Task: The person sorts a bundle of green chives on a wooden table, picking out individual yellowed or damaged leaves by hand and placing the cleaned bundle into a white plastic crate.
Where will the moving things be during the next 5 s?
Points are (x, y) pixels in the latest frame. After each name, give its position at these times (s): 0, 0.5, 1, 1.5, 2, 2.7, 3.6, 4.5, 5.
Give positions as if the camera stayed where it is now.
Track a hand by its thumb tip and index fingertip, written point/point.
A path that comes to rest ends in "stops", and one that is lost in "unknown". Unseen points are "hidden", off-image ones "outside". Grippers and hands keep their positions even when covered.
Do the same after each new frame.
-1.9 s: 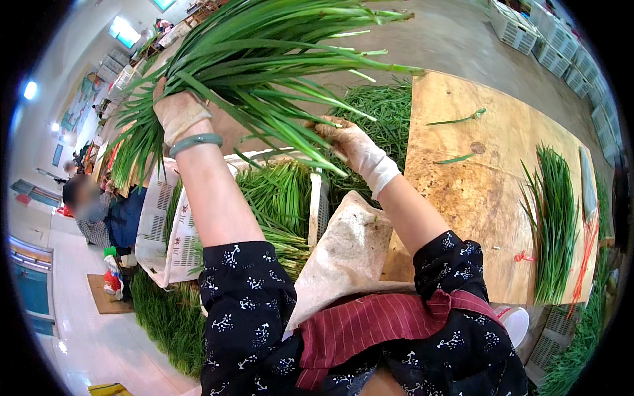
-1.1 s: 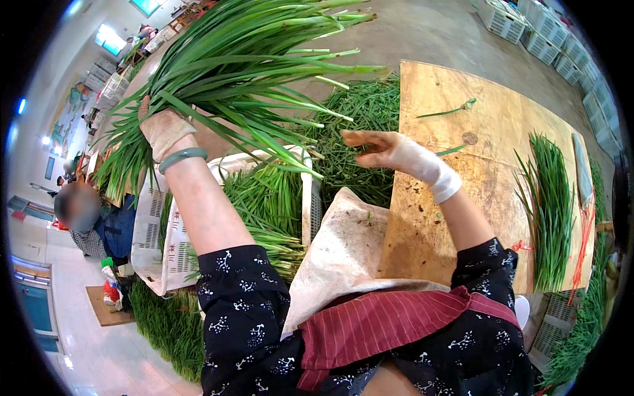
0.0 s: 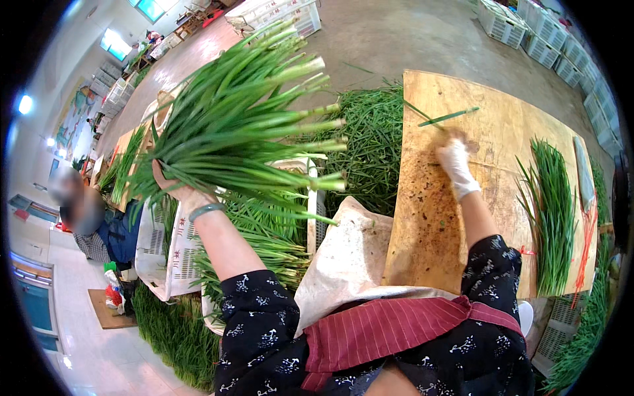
large bundle of green chives: (226, 134) (232, 161) (236, 187) (231, 183) (234, 189) (238, 188) (233, 197) stops
long bent chive leaf: hidden hidden (244, 128) (254, 135) (363, 98) hidden hidden hidden hidden
left hand: (155, 161)/(167, 140) (167, 190)/(174, 165) (160, 210)/(161, 196) (161, 210)/(164, 196) (166, 219)/(165, 204) (166, 214)/(167, 202) (165, 222)/(167, 212) (166, 227)/(164, 212) (161, 227)/(161, 212)
right hand: (433, 138)/(439, 126) (322, 128)/(314, 124) (450, 140)/(451, 124) (299, 189)/(297, 175) (411, 100)/(395, 98) (350, 118)/(341, 119) (309, 144)/(305, 151) (407, 81)/(403, 80) (307, 142)/(306, 141)

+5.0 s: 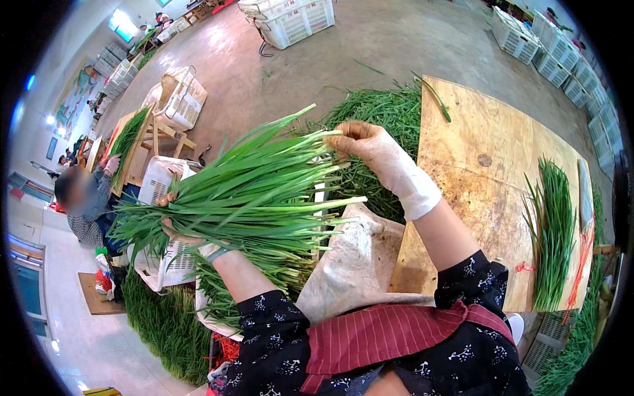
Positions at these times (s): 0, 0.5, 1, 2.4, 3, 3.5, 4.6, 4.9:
large bundle of green chives: (236, 190) (236, 197) (237, 198) (247, 190) (245, 195) (243, 208) (203, 198) (215, 163)
left hand: (160, 219)/(161, 202) (162, 218)/(160, 200) (165, 219)/(161, 210) (168, 215)/(161, 203) (163, 225)/(156, 209) (158, 234)/(151, 218) (137, 214)/(132, 198) (122, 180)/(127, 156)
right hand: (329, 140)/(326, 139) (321, 163)/(321, 159) (400, 108)/(408, 95) (353, 134)/(345, 139) (334, 157)/(329, 160) (326, 206)/(318, 198) (439, 100)/(454, 98) (426, 131)/(422, 127)

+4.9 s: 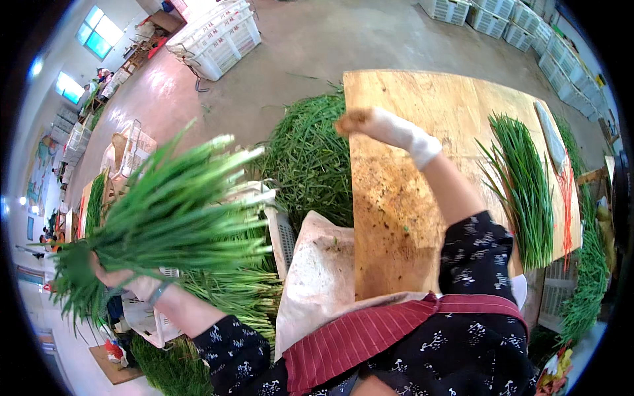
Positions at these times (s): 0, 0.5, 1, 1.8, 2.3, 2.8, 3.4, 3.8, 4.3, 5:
large bundle of green chives: (163, 223) (156, 181) (172, 123) (377, 170) (372, 177) (421, 153) (406, 168) stops
left hand: (92, 261)/(90, 238) (77, 209)/(78, 188) (85, 154)/(80, 142) (321, 145)/(328, 142) (318, 153)/(328, 148) (393, 98)/(378, 96) (420, 193)/(410, 179) (375, 195)/(372, 186) (387, 203)/(342, 166) (378, 204)/(336, 169)
right hand: (351, 131)/(348, 128) (364, 172)/(358, 165) (372, 141)/(361, 119) (476, 198)/(472, 191) (415, 141)/(416, 133) (459, 207)/(471, 175) (425, 216)/(431, 189) (457, 201)/(474, 182) (430, 226)/(429, 211) outside

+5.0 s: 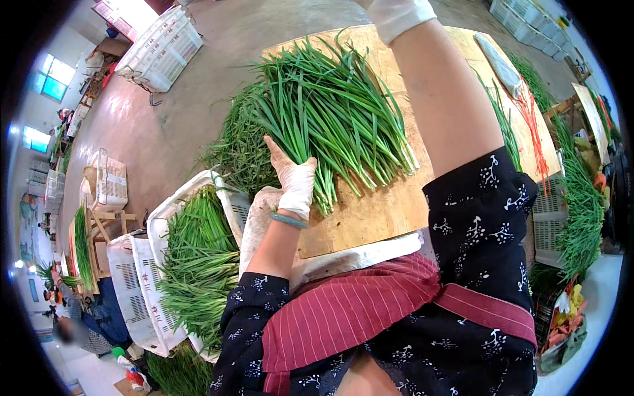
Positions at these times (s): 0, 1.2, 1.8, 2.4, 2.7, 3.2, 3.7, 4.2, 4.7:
large bundle of green chives: (327, 117) (330, 115) (330, 117) (331, 114) (325, 117) (328, 111) (302, 117) (280, 85) (258, 38)
left hand: (311, 160)/(260, 137) (327, 162)/(278, 127) (325, 162)/(276, 130) (337, 158)/(276, 128) (336, 161)/(277, 128) (335, 157)/(277, 130) (307, 131)/(280, 132) (307, 122)/(274, 100) (318, 119)/(294, 91)
right hand: outside (362, 148)/(367, 109) (392, 130)/(389, 110) (360, 141)/(362, 136) (340, 82)/(342, 59) (360, 129)/(381, 126) (300, 149)/(307, 132) (297, 143)/(308, 106) (302, 129)/(311, 74)

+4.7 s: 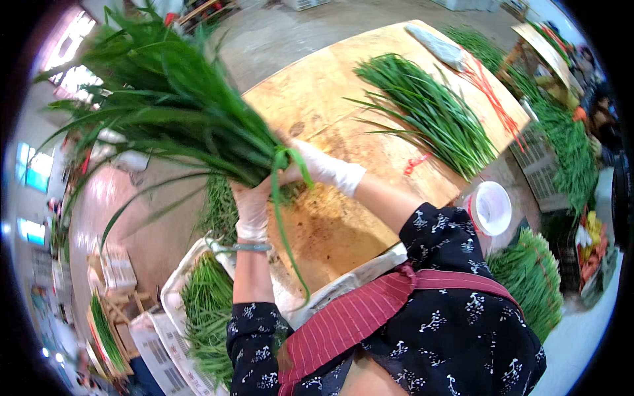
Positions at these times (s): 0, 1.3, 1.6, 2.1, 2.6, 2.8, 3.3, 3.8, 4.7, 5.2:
large bundle of green chives: (203, 114) (389, 116) (401, 126) (412, 120) (410, 108) (409, 109) (412, 106) (415, 121) (392, 113) (392, 113)
red tie string: (414, 164) (414, 164) (414, 164) (414, 164) (414, 164) (418, 147) (416, 150) (423, 161) (404, 180) (390, 192)
left hand: (279, 170)/(251, 150) (407, 116)/(412, 114) (419, 130)/(411, 123) (423, 119)/(428, 118) (393, 124)/(380, 109) (407, 161)/(402, 154) (411, 157)/(400, 152) (416, 169)/(407, 163) (233, 321)/(230, 322) (264, 350)/(246, 357)
right hand: (266, 186)/(260, 130) (418, 144)/(414, 103) (430, 150)/(434, 115) (435, 140)/(448, 99) (431, 128)/(429, 101) (430, 130)/(426, 102) (420, 137)/(429, 100) (477, 121)/(483, 103) (345, 219)/(330, 202) (225, 315)/(230, 300)

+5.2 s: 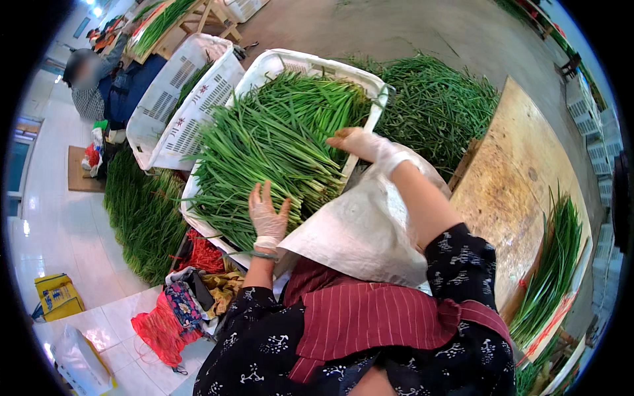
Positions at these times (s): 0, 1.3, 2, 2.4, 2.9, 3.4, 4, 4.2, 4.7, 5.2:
smaller bunch of green chives: hidden (251, 165) (254, 199) (251, 198) (227, 156) (254, 145) (233, 83) (251, 24) (461, 78) (512, 138)
left hand: (289, 199)/(267, 181) (262, 225)/(251, 211) (261, 208)/(276, 201) (255, 217)/(268, 210) (253, 215)/(274, 208) (296, 201)/(290, 185) (312, 190)/(304, 169) (304, 191)/(299, 170) (460, 120)/(472, 136) (526, 127)/(526, 129)
right hand: (325, 142)/(336, 137) (284, 195)/(282, 171) (294, 233)/(305, 198) (293, 224)/(300, 204) (264, 182)/(266, 154) (278, 172)/(284, 160) (234, 111)/(236, 111) (258, 46)/(252, 49) (468, 136)/(474, 122) (472, 213)/(510, 190)

